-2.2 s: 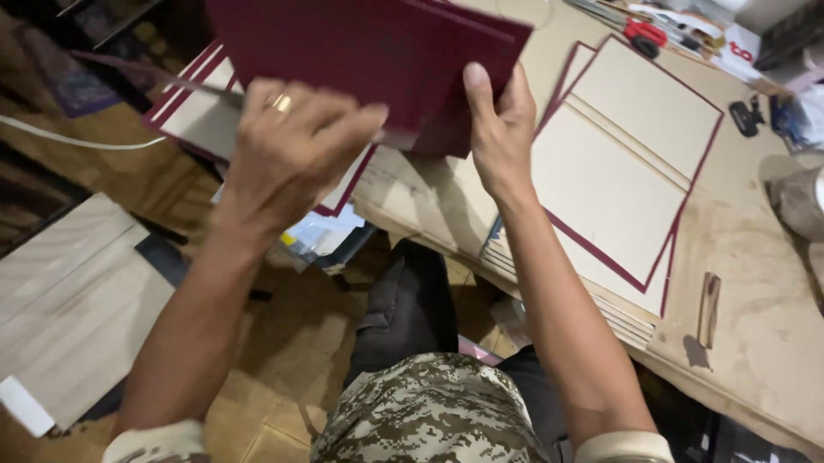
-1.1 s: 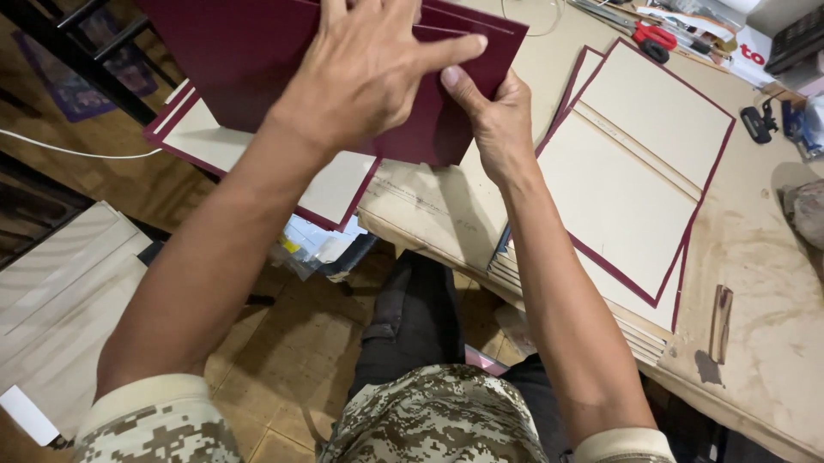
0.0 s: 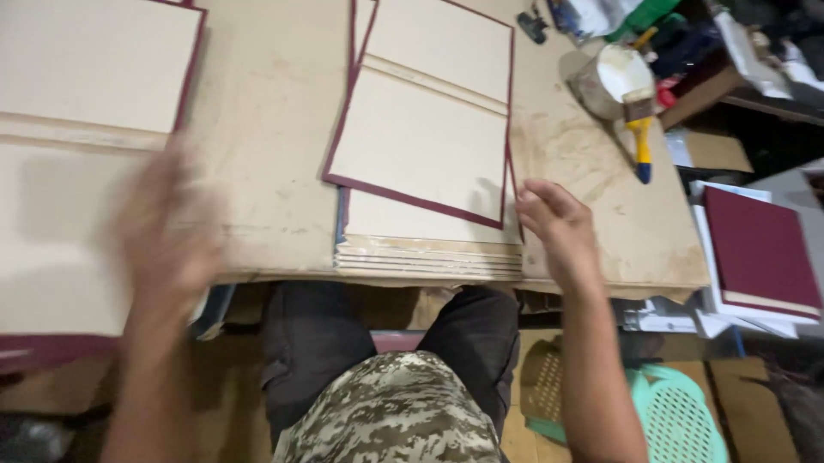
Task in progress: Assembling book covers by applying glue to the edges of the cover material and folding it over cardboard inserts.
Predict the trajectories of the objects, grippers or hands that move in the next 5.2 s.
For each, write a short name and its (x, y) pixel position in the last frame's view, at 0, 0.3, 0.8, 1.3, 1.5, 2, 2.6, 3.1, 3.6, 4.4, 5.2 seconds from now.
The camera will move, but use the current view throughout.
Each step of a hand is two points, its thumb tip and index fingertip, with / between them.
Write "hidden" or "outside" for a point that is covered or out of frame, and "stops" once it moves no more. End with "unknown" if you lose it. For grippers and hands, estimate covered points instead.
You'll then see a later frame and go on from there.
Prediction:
maroon book cover: (433, 87) (441, 91) (206, 115) (118, 120) (105, 135) stops
maroon book cover: (418, 221) (418, 221) (418, 221) (418, 221) (418, 221) (425, 105) (433, 101) (432, 100) (446, 103) (445, 106) (444, 109)
left hand: (184, 215)/(172, 187) (341, 148)/(317, 119) (18, 215)/(1, 187) (132, 259)/(112, 210) (255, 237)/(241, 197) (338, 190)/(327, 170) (340, 192)/(325, 179) (340, 193)/(328, 176) (366, 209)/(374, 202) (352, 212)/(340, 234) (363, 169)/(334, 123)
right hand: (523, 196)/(525, 183) (523, 201)/(521, 191) (436, 223)/(427, 195) (546, 231)/(544, 225) (535, 228)/(537, 221) (518, 224)/(525, 209) (532, 238)/(507, 232) (521, 246)/(512, 242) (519, 201)/(524, 170) (512, 196)/(524, 170) (522, 194)/(519, 185)

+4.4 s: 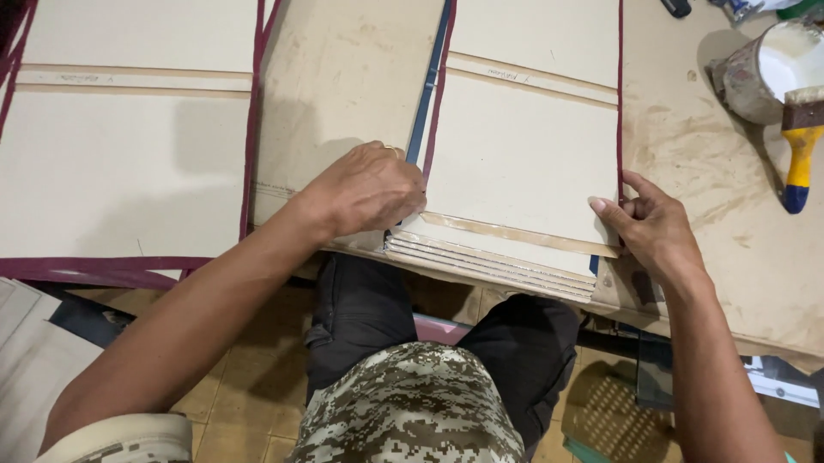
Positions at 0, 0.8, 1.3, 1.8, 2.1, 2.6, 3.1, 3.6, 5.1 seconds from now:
maroon book cover: (532, 85) (531, 89) (534, 92) (527, 210) (494, 281) (547, 79) (499, 228) (502, 109) (503, 74)
brown folding stick: (658, 220) (658, 220) (658, 220) (658, 220) (658, 220) (658, 220) (658, 220) (658, 220) (571, 245)
left hand: (407, 191)/(390, 213) (423, 148)/(402, 94) (422, 147)/(425, 110) (383, 237)/(386, 200) (403, 248)/(418, 220) (404, 144)/(407, 130) (374, 328)/(384, 252) (394, 177)/(368, 122) (551, 224)/(556, 189)
right hand: (595, 201)/(618, 171) (608, 200)/(607, 189) (584, 197)/(592, 173) (616, 252)/(629, 274) (608, 260)/(605, 246) (611, 214)/(614, 226) (557, 411)/(571, 420) (579, 216)/(579, 232) (581, 269)/(577, 259)

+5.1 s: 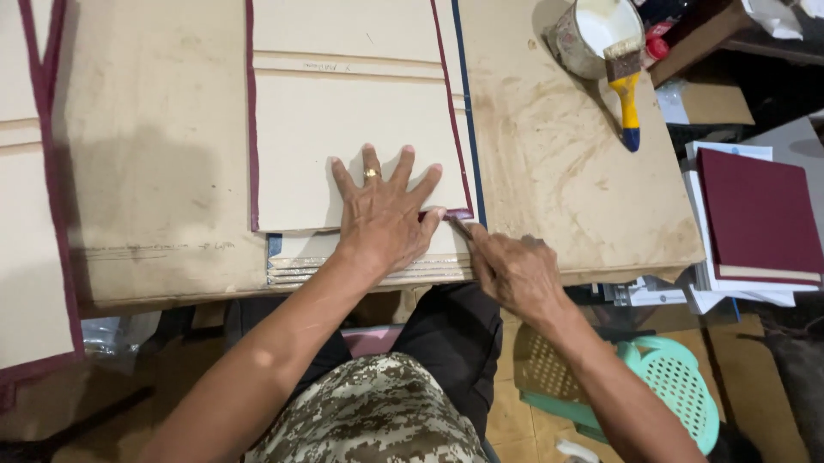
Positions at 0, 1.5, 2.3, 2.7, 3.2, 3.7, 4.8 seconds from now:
maroon book cover: (350, 72) (345, 73) (338, 79) (332, 80) (339, 80) (342, 80) (361, 72)
brown folding stick: (461, 228) (428, 192) (416, 183) (416, 181) (432, 181) (414, 184) (543, 189)
left hand: (435, 213)/(434, 177) (373, 220)/(377, 178) (313, 225)/(327, 188) (275, 239)/(281, 185) (275, 231)/(299, 187) (277, 238)/(294, 187) (262, 223)/(278, 183)
right hand: (476, 247)/(470, 239) (423, 212)/(426, 200) (412, 206)/(413, 185) (412, 207)/(415, 186) (422, 206)/(431, 193) (405, 215)/(414, 197) (542, 206)/(542, 195)

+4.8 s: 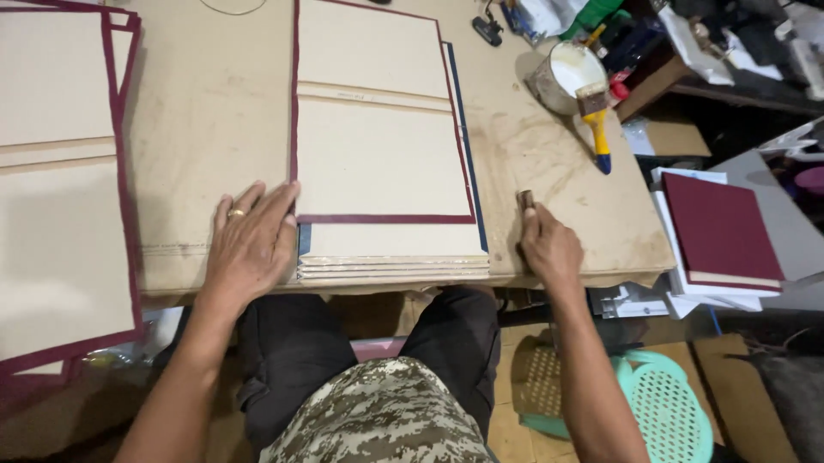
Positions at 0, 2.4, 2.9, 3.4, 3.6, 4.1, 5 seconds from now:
brown folding stick: (527, 203) (534, 231) stops
yellow and blue glue brush: (596, 126) (603, 128) (636, 58) (624, 48) (635, 58) (636, 73) (646, 84)
right hand: (526, 216)/(526, 208) (606, 124)/(572, 130) (636, 56)/(637, 61) (619, 46)/(629, 53) (635, 52)/(643, 64) (630, 72)/(636, 82) (634, 83)/(638, 86)

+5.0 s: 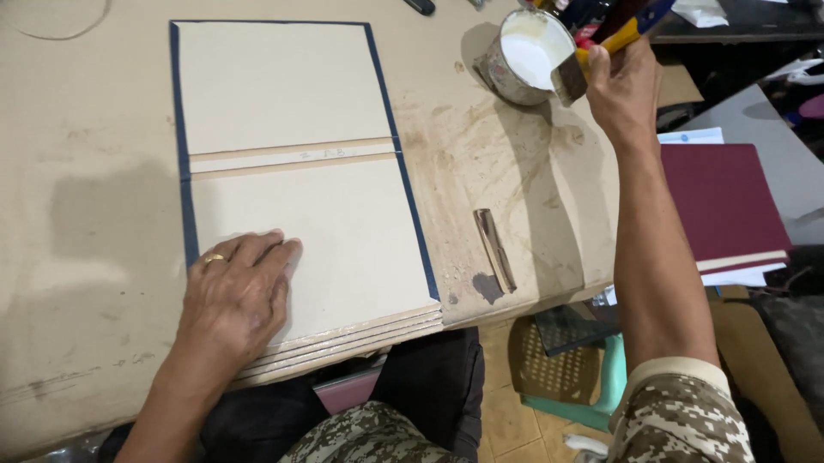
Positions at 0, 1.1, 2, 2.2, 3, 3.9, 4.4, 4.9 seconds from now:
yellow and blue glue brush: (610, 48) (380, 365) (214, 460) outside outside (443, 350) (508, 338) (263, 448)
left hand: (273, 282)/(295, 249) (296, 301)/(294, 244) (298, 303)/(300, 242) (297, 304)/(300, 242) (299, 308)/(294, 251) (296, 298)/(300, 237) (289, 297)/(297, 238) (297, 309)/(296, 245)
right hand: (596, 45)/(603, 47) (355, 359)/(365, 352) (219, 424)/(230, 413) (213, 441)/(214, 424) outside/(205, 445) (406, 333)/(409, 331) (473, 327)/(476, 318) (259, 426)/(260, 414)

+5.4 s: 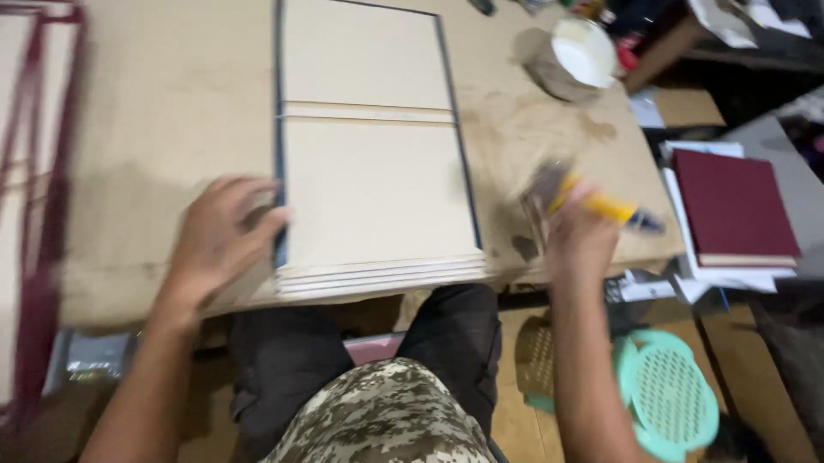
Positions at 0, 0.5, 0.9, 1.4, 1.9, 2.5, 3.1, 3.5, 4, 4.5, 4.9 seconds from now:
navy blue book cover: (368, 116) (368, 116) (365, 115) (358, 117) (350, 103) (352, 102) (368, 102) (379, 98) (379, 97) (370, 94) (360, 86)
yellow and blue glue brush: (595, 203) (602, 103) (604, 110) stops
left hand: (288, 214)/(280, 189) (268, 221)/(259, 204) (277, 223)/(262, 208) (271, 218)/(243, 190) (261, 214)/(238, 185) (261, 212)/(237, 183) (285, 210)/(276, 176) (291, 235)/(282, 248) (287, 233)/(271, 251) (391, 256)/(391, 204) (426, 223)/(438, 203)
right hand: (599, 192)/(581, 183) (593, 93)/(585, 98) (477, 223)/(480, 221) (483, 214)/(489, 202) (462, 240)/(456, 238) (469, 243)/(459, 245) (481, 179)/(489, 154) (476, 184)/(487, 155) (474, 183)/(489, 158) (466, 172)/(476, 148) (454, 170)/(465, 152)

